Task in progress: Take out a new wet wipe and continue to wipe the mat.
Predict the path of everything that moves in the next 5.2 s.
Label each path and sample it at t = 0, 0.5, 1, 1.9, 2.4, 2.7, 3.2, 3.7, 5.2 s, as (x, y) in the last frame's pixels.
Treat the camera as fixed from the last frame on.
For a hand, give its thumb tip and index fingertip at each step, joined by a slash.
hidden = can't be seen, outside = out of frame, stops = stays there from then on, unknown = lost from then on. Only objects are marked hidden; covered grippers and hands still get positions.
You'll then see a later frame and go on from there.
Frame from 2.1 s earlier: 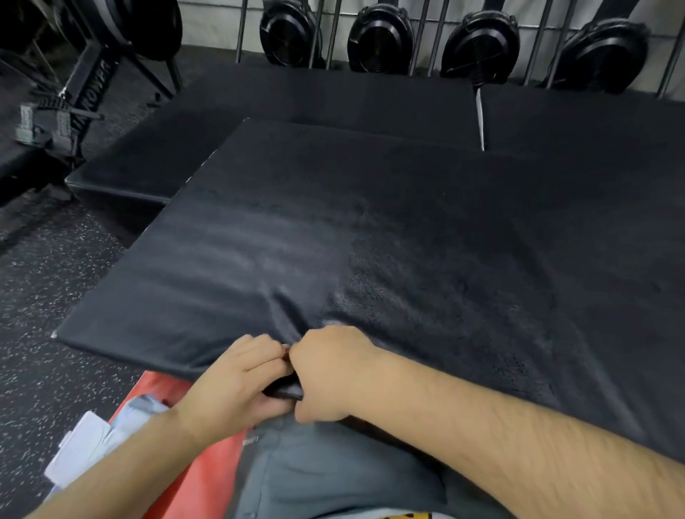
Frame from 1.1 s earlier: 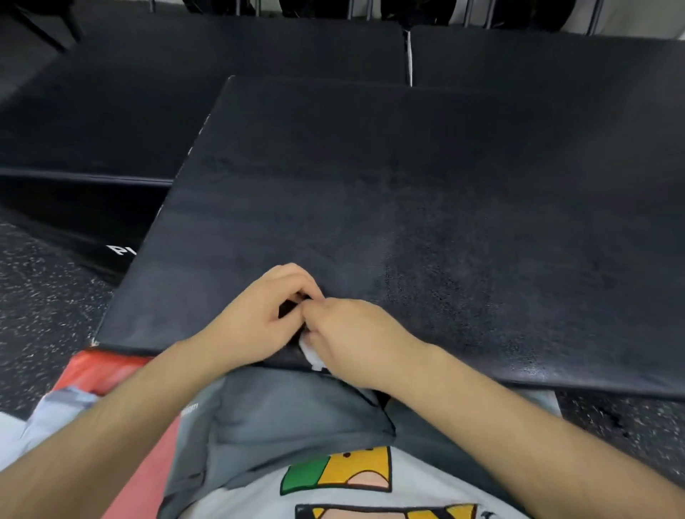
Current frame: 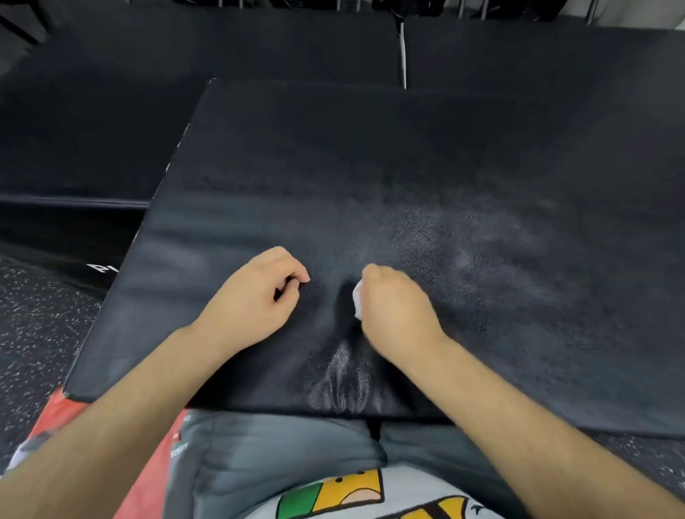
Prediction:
white wet wipe: (358, 300) (326, 297) (364, 256) (338, 234) (348, 243) (331, 235) (340, 201) (360, 203) (376, 130)
left hand: (291, 285)/(305, 285) (295, 291)/(308, 287) (296, 291)/(307, 286) (311, 246)/(319, 239) (311, 247)/(317, 239) (312, 249)/(317, 237) (313, 245)/(320, 223) (317, 235)/(321, 210) (328, 154)/(315, 164)
right hand: (370, 300)/(367, 290) (331, 302)/(332, 286) (378, 256)/(374, 246) (347, 231)/(352, 224) (361, 243)/(357, 233) (339, 230)/(342, 217) (351, 204)/(351, 197) (371, 212)/(372, 197) (386, 129)/(387, 121)

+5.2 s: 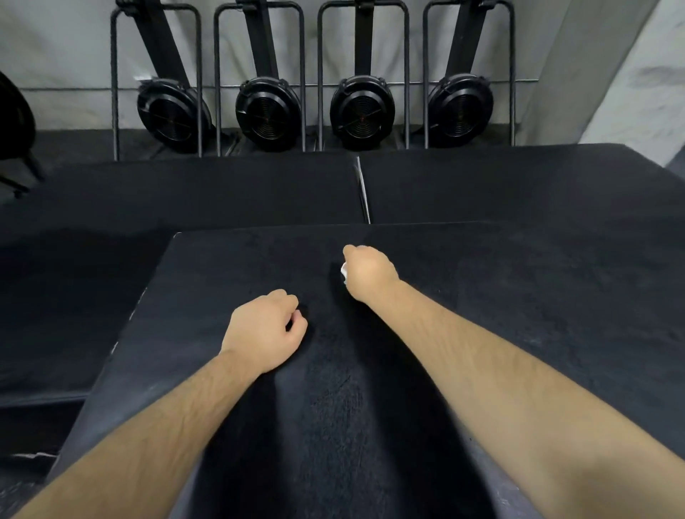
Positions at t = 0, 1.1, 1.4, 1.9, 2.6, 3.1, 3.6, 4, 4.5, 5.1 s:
white wet wipe: (344, 272) (328, 256) (323, 230) (329, 255) (300, 278) (295, 243) (312, 320) (288, 279) (325, 317) (303, 327)
left hand: (294, 310)/(280, 326) (296, 312)/(282, 325) (297, 309)/(282, 322) (296, 309)/(284, 323) (293, 308)/(283, 317) (291, 306)/(282, 315) (289, 309)/(284, 318) (287, 308)/(284, 312) (281, 310)/(276, 325) (279, 312)/(278, 325)
right hand: (354, 271)/(353, 263) (341, 249)/(343, 259) (332, 227)/(333, 230) (341, 249)/(340, 256) (311, 272)/(312, 281) (301, 241)/(305, 239) (320, 308)/(322, 320) (298, 282)/(300, 283) (334, 314)/(337, 326) (318, 319)/(314, 329)

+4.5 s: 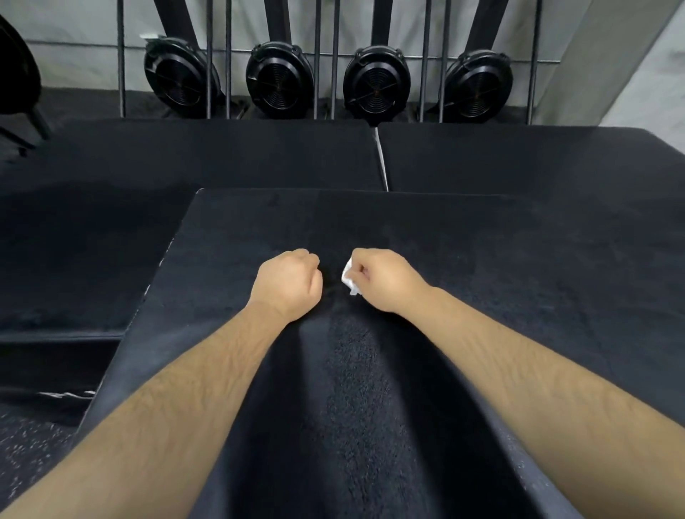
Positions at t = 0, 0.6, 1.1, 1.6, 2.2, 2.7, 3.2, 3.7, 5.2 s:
white wet wipe: (349, 277) (328, 285) (296, 343) (318, 326) (295, 422) (323, 409) (293, 479) outside outside
left hand: (306, 269)/(301, 282) (304, 271)/(303, 282) (265, 314)/(273, 331) (266, 319)/(274, 335) (264, 332)/(276, 349) (263, 401)/(275, 415) (252, 455)/(270, 460) (246, 481)/(262, 480) outside
right hand: (357, 275)/(360, 286) (343, 278)/(339, 287) (313, 341)/(310, 353) (340, 327)/(335, 329) (321, 422)/(311, 422) (341, 409)/(339, 408) (309, 471)/(305, 479) outside outside

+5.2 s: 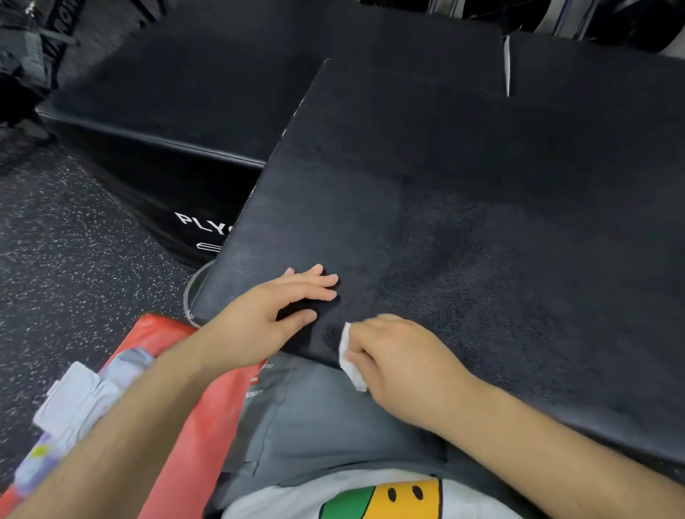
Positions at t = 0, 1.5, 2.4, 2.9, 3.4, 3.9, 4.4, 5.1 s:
white wet wipe: (350, 357) (361, 309) (375, 244) (392, 225) (400, 212) (401, 165) (401, 149) (414, 131)
left hand: (308, 314)/(335, 294) (343, 344)/(349, 313) (360, 269)/(361, 250) (381, 254)/(376, 241) (384, 233)/(385, 218) (397, 187)/(399, 164) (354, 132)/(361, 117) (360, 133)/(359, 128)
right hand: (363, 354)/(368, 366) (397, 280)/(386, 290) (375, 283)/(420, 216) (377, 291)/(421, 227) (379, 291)/(421, 227) (374, 292)/(420, 227) (378, 172)/(392, 148) (388, 142)/(402, 133)

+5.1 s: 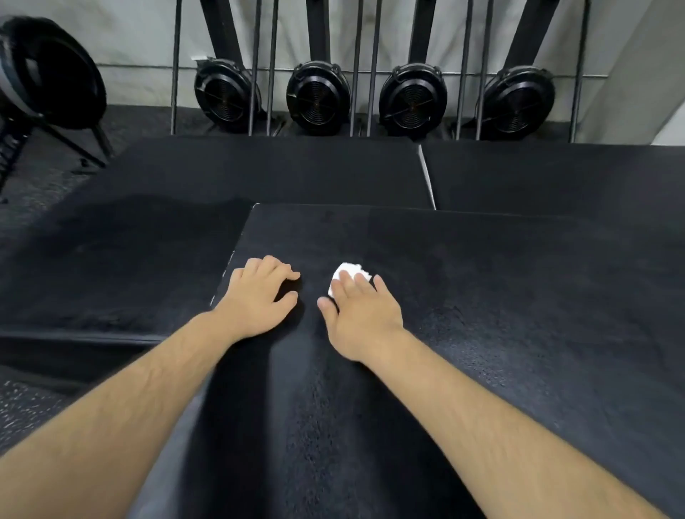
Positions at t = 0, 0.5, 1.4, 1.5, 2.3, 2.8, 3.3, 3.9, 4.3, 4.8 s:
white wet wipe: (349, 277) (360, 242) (344, 230) (342, 221) (331, 226) (310, 224) (308, 264) (327, 296) (311, 305) (299, 311)
left hand: (294, 291)/(294, 276) (290, 291)/(301, 258) (293, 289)/(304, 257) (291, 289)/(303, 257) (291, 289)/(302, 256) (282, 286)/(287, 249) (278, 283)/(292, 256) (292, 286)/(279, 297) (270, 330)/(279, 299) (266, 326)/(275, 298)
right hand: (324, 298)/(338, 276) (336, 259)/(347, 252) (338, 244)/(334, 241) (338, 231)/(332, 228) (331, 235)/(326, 235) (305, 239)/(305, 236) (296, 289)/(294, 274) (328, 308)/(317, 292) (315, 322)/(305, 304) (294, 341)/(287, 312)

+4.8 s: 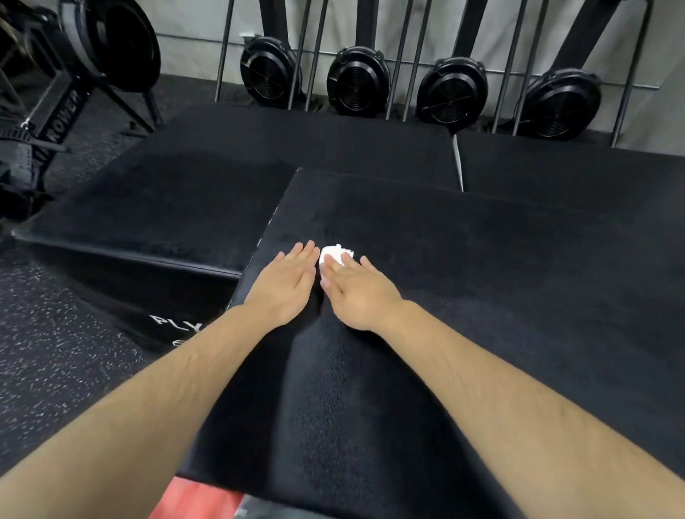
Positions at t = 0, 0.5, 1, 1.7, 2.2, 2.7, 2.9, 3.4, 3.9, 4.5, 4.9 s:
white wet wipe: (335, 256) (327, 287) (337, 293) (308, 330) (279, 383) (245, 444) (239, 425) (198, 458) (209, 391) (241, 364) (269, 330)
left hand: (306, 265)/(314, 245) (305, 277)/(310, 249) (289, 316)/(297, 282) (285, 336)/(293, 307) (264, 389)/(274, 349) (200, 396)/(196, 372) (200, 398)/(200, 373) (156, 386)/(192, 374) (181, 407)/(188, 379) (193, 409)/(195, 379) (218, 405)/(221, 366)
right hand: (329, 279)/(324, 257) (324, 317)/(316, 291) (339, 313)/(328, 291) (315, 352)/(297, 327) (283, 428)/(267, 397) (268, 468)/(237, 439) (253, 466)/(230, 424) (214, 511)/(200, 470) (206, 446)/(214, 410) (234, 405)/(238, 373) (253, 372)/(264, 335)

